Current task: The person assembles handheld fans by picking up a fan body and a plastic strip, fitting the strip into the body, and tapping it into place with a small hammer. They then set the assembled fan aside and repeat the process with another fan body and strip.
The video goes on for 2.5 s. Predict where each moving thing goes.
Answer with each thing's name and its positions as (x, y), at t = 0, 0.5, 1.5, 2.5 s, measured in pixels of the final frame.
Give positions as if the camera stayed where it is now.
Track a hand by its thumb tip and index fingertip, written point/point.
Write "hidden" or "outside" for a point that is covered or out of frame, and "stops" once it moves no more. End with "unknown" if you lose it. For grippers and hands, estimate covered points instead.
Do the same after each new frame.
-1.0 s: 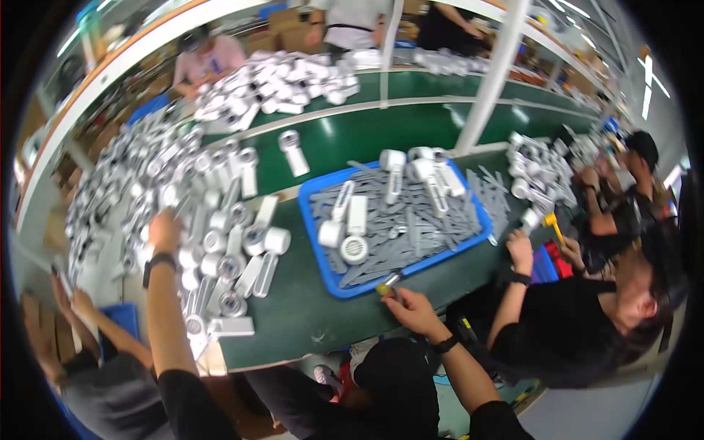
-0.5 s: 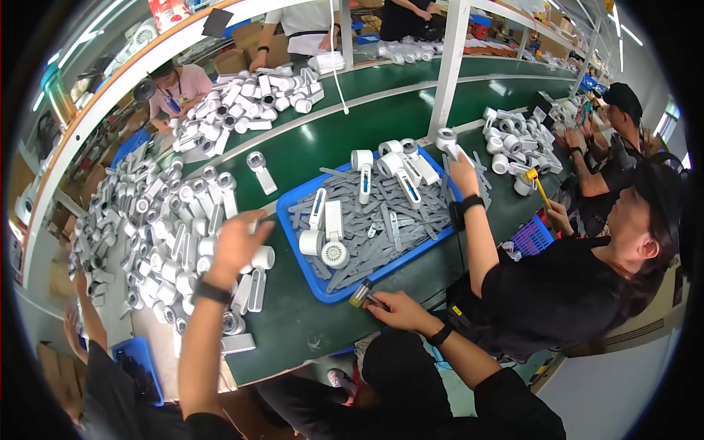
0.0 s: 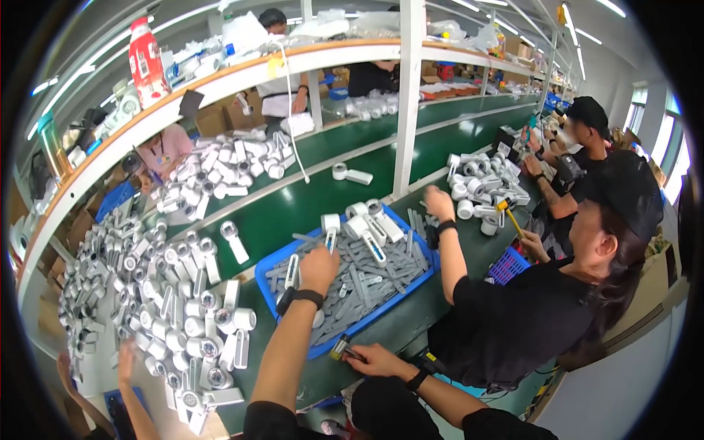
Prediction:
small hammer: (344, 349) (343, 328) (337, 349) (345, 355)
white handheld fan body: (331, 232) (282, 353) (251, 373) (315, 379)
left hand: (340, 251)/(323, 256) (327, 354)/(329, 352) (259, 382)/(246, 376) (314, 394)/(291, 372)
right hand: (350, 362)/(346, 357) (337, 340)/(337, 350) (334, 361)/(331, 362) (343, 374)/(348, 367)

